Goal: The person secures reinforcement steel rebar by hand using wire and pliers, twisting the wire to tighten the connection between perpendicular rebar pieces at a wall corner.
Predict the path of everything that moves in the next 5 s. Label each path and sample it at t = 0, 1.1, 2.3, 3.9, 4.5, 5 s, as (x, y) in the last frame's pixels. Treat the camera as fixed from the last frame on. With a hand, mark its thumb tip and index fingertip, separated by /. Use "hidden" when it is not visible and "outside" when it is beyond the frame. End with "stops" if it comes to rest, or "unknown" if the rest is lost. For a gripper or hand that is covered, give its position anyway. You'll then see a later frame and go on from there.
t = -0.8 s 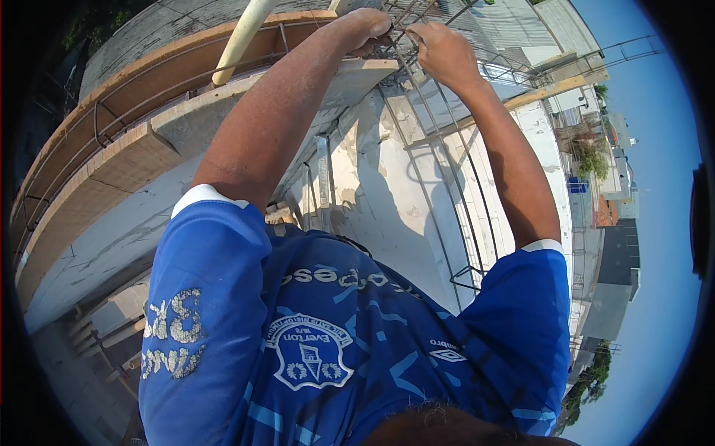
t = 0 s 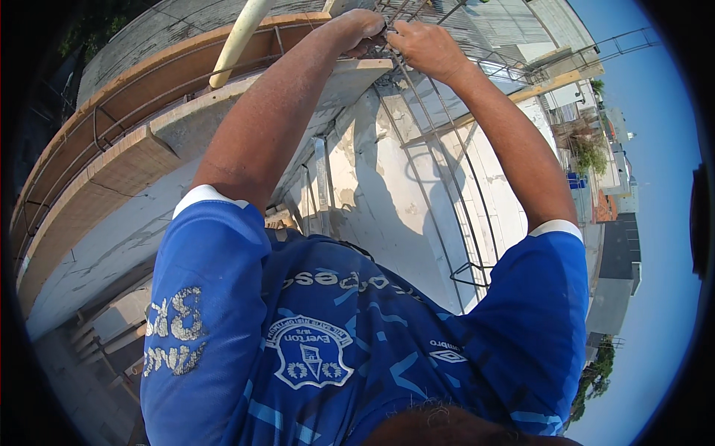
right hand: (400, 44)/(398, 39) (391, 40)/(402, 39) (394, 39)/(409, 29) (407, 48)/(404, 43) stops

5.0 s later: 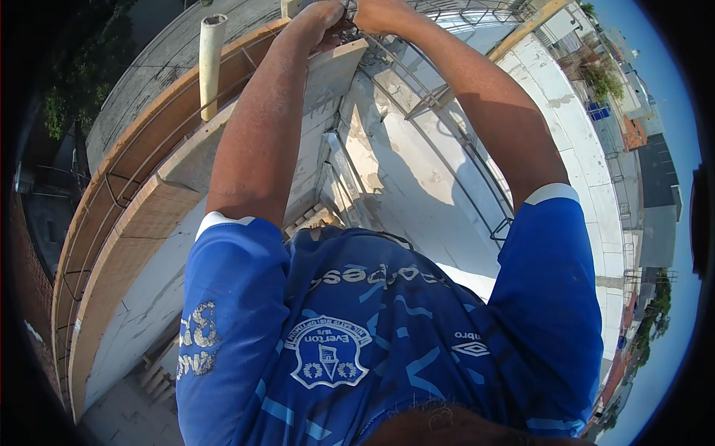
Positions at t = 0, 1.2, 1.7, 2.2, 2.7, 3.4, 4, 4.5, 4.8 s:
red-handled pliers: hidden (546, 346) (558, 354) (583, 331) (548, 283) (455, 32) (429, 29) (423, 20) (420, 20)
thin tie wire: (349, 16) hidden hidden hidden hidden hidden (359, 26) stops
left hand: (340, 14)/(347, 23) (323, 12)/(328, 22) (310, 12)/(320, 14) (317, 13)/(323, 17) (323, 15)/(332, 19) (337, 18)/(349, 26) (339, 16)/(350, 26) stops
right hand: (363, 22)/(372, 22) (536, 353)/(538, 360) (553, 357)/(547, 355) (578, 352)/(561, 347) (541, 304)/(531, 304) (484, 57)/(486, 58) (451, 44)/(446, 48) (453, 33)/(437, 32) (454, 33)/(438, 33)

